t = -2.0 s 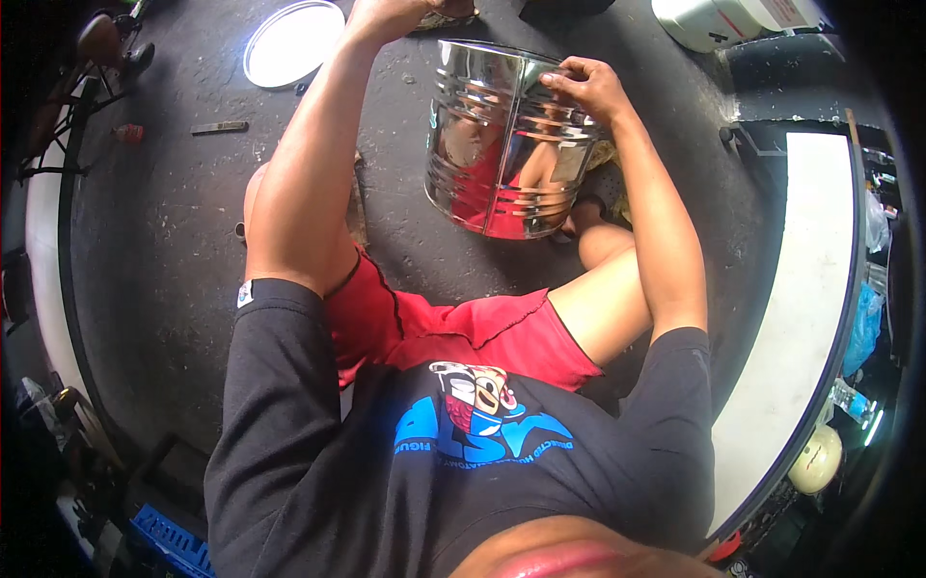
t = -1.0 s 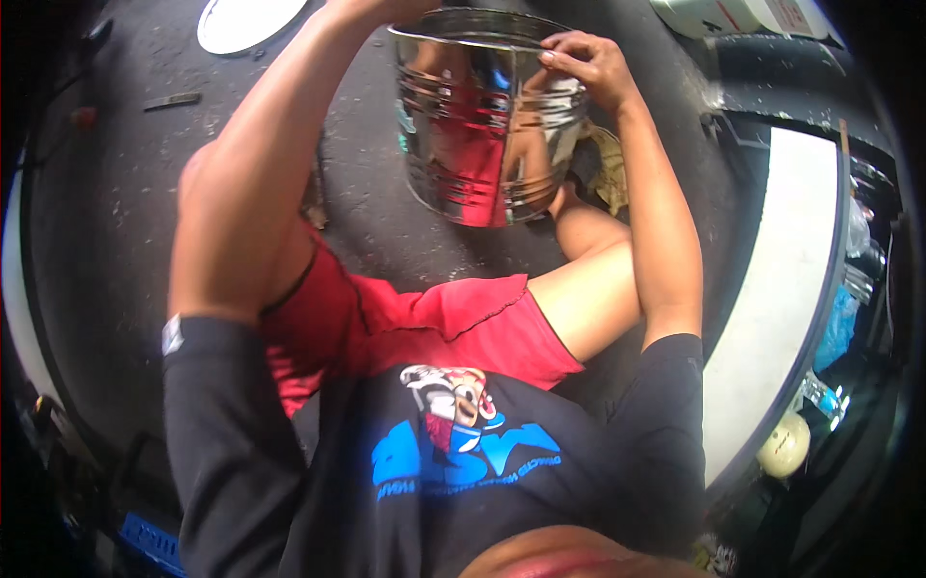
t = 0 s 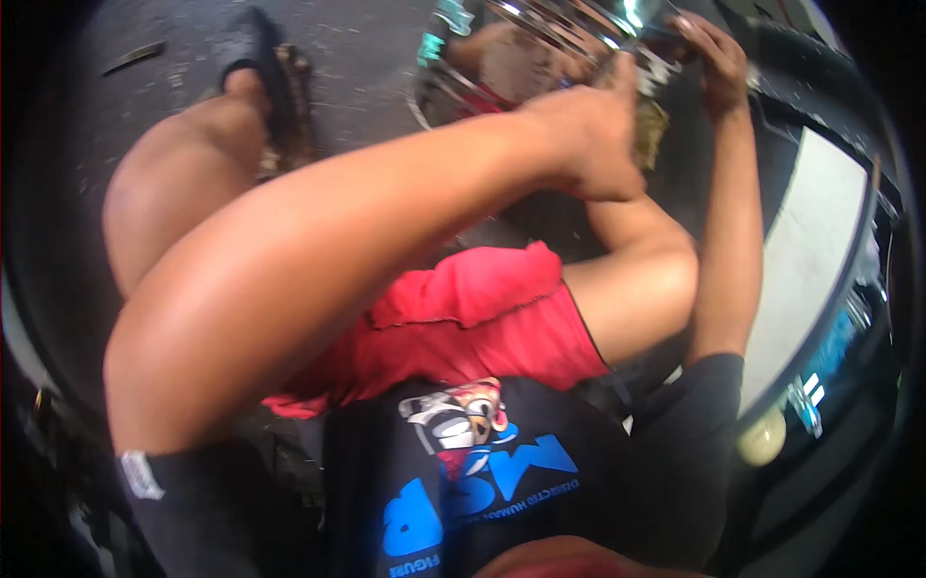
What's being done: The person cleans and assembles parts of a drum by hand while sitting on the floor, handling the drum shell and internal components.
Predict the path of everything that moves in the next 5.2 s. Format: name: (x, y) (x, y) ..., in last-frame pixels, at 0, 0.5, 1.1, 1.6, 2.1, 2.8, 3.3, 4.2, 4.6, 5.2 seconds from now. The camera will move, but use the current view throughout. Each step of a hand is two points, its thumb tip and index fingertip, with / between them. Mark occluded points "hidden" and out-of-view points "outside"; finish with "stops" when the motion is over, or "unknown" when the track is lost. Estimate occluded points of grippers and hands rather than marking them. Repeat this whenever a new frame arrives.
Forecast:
shiny ribbed metal drum shell: (535, 61) (533, 47) (504, 50) (517, 55) (517, 51) (526, 8) outside (557, 41) (543, 75) (509, 103)
left hand: (618, 173)/(601, 55) (606, 95)/(579, 11) (584, 29)/outside (560, 44)/outside (568, 60)/outside outside outside (495, 25)/outside (529, 158)/(522, 58) (380, 168)/(434, 52)
right hand: (684, 24)/(666, 18) (640, 7)/(637, 24) (588, 17)/outside outside outside (497, 143)/(492, 125) (535, 150)/(516, 136) (548, 28)/(553, 29) (568, 62)/(558, 48) (566, 197)/(548, 158)

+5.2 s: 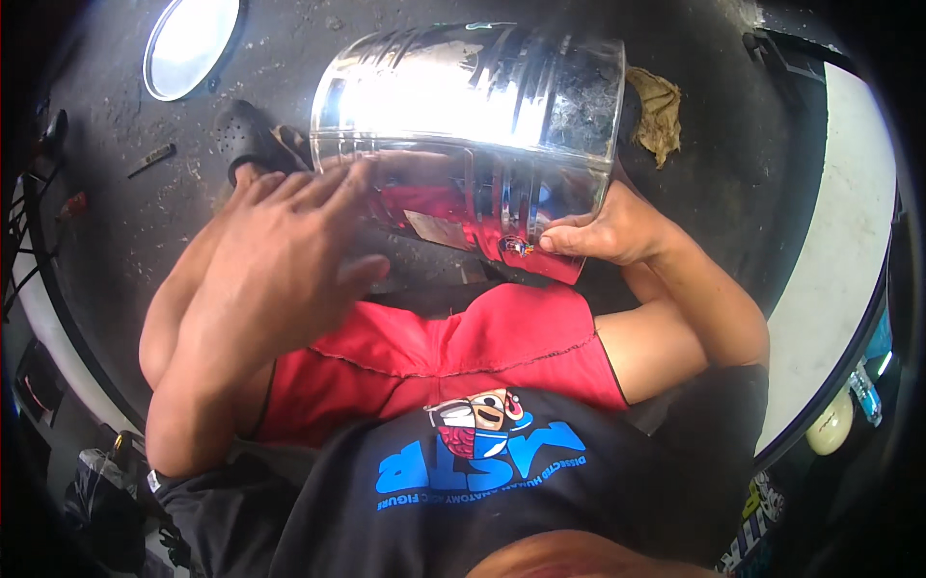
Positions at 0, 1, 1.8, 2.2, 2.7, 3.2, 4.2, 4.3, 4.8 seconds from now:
shiny ribbed metal drum shell: (470, 147) (452, 150) (435, 102) (444, 66) (439, 61) (446, 68) (460, 66) stops
left hand: (356, 259)/(363, 147) (426, 316)/(454, 194) (448, 143)/(393, 39) (441, 55)/outside (432, 24)/outside (448, 23)/(396, 11) (444, 15)/(417, 33) (436, 21)/(407, 32) (430, 19)/(411, 32)
right hand: (544, 229)/(527, 188) (520, 267)/(488, 215) (465, 100)/(449, 85) (492, 24)/(468, 2) (475, 15)/outside (465, 13)/outside (465, 19)/outside (465, 17)/outside (444, 14)/outside

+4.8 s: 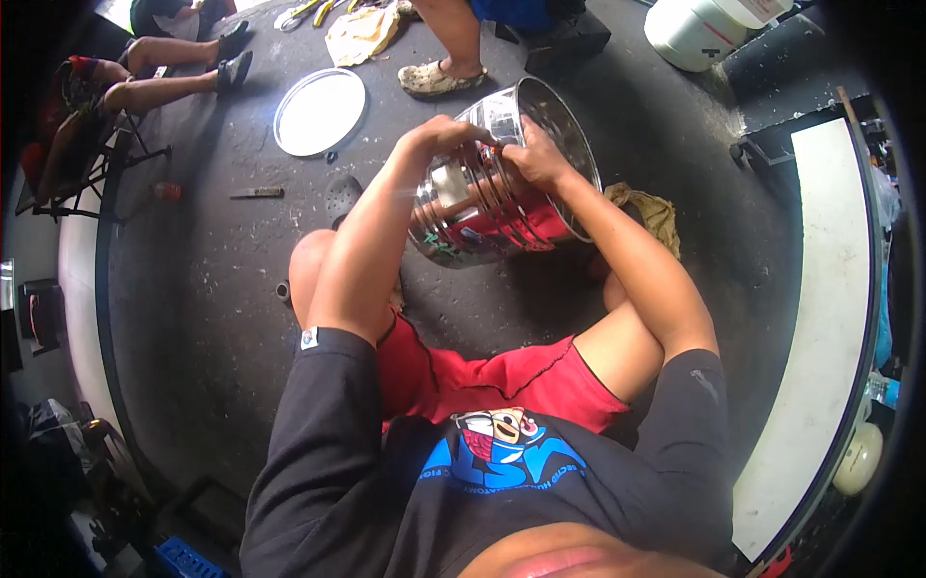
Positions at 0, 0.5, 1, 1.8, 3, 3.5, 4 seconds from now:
left hand: (490, 144)/(479, 154) (487, 152)/(480, 156) (489, 149)/(476, 159) (498, 149)/(467, 101) (483, 151)/(459, 125) (494, 149)/(474, 149) (486, 149)/(468, 142)

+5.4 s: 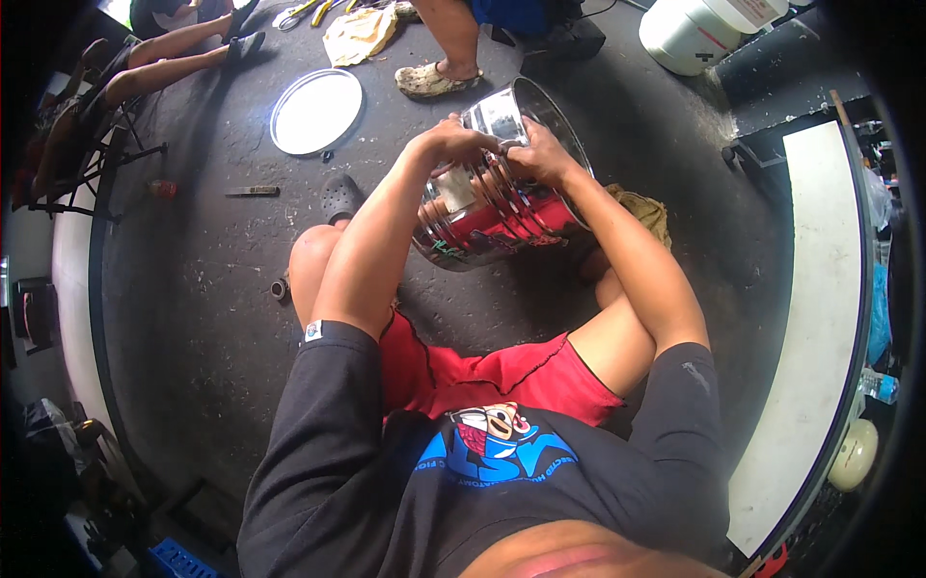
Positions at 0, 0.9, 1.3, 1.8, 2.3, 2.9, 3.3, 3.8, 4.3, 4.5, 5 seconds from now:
left hand: (494, 148)/(465, 142) (497, 129)/(489, 83) (497, 138)/(484, 116) (508, 136)/(483, 132) (498, 134)/(472, 133) (498, 136)/(470, 135) (496, 138)/(469, 139) (495, 139)/(471, 132) (491, 139)/(469, 137) (496, 141)/(481, 131) (500, 155)/(489, 105)
right hand: (508, 149)/(496, 127) (507, 156)/(496, 136) (529, 160)/(525, 135) (527, 144)/(537, 99) (523, 144)/(530, 101) stops

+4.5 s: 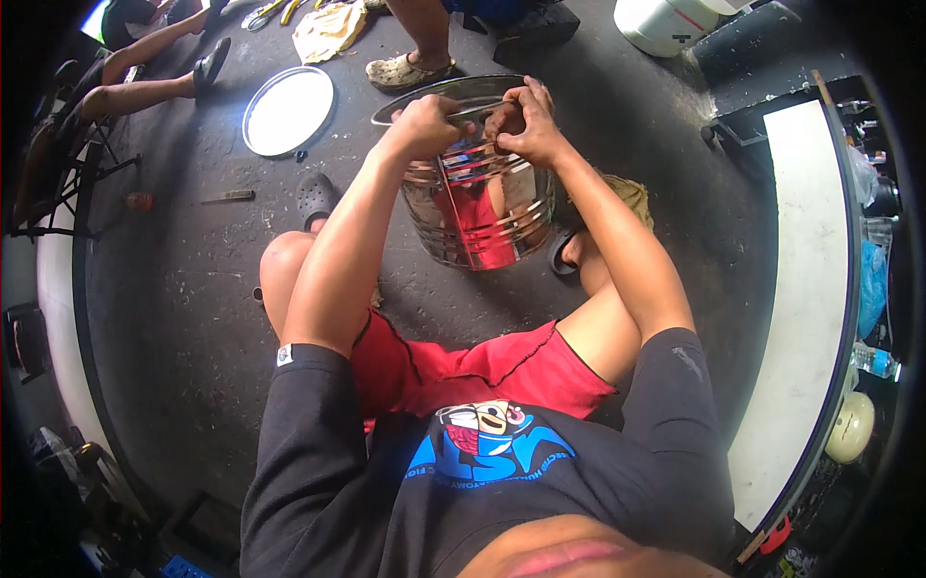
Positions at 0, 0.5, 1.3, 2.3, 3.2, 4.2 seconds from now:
left hand: (469, 130)/(454, 120) (474, 144)/(461, 93) (468, 128)/(460, 92) (475, 129)/(447, 71) (469, 138)/(449, 75) (457, 134)/(421, 64)
right hand: (496, 136)/(504, 94) (491, 130)/(495, 95) (488, 121)/(497, 105) (488, 121)/(492, 102) (489, 126)/(497, 105) (487, 118)/(500, 111)

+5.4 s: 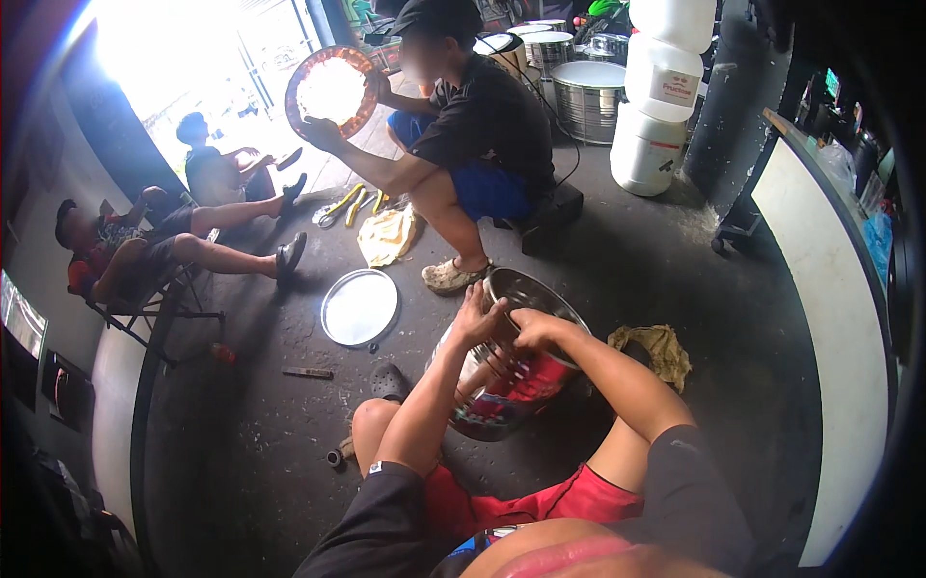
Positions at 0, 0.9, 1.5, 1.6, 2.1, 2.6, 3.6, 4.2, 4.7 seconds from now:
left hand: (506, 301)/(479, 279) (503, 300)/(462, 275) (502, 298)/(487, 296) (498, 296)/(486, 294) (499, 295)/(483, 294) (496, 297)/(486, 302) (510, 333)/(493, 275) (512, 329)/(499, 277) (511, 328)/(490, 272)
right hand: (514, 345)/(507, 332) (508, 346)/(517, 321) (493, 350)/(501, 323) (493, 349)/(498, 320) (502, 346)/(503, 319) (508, 326)/(510, 304) (518, 349)/(513, 323) stops

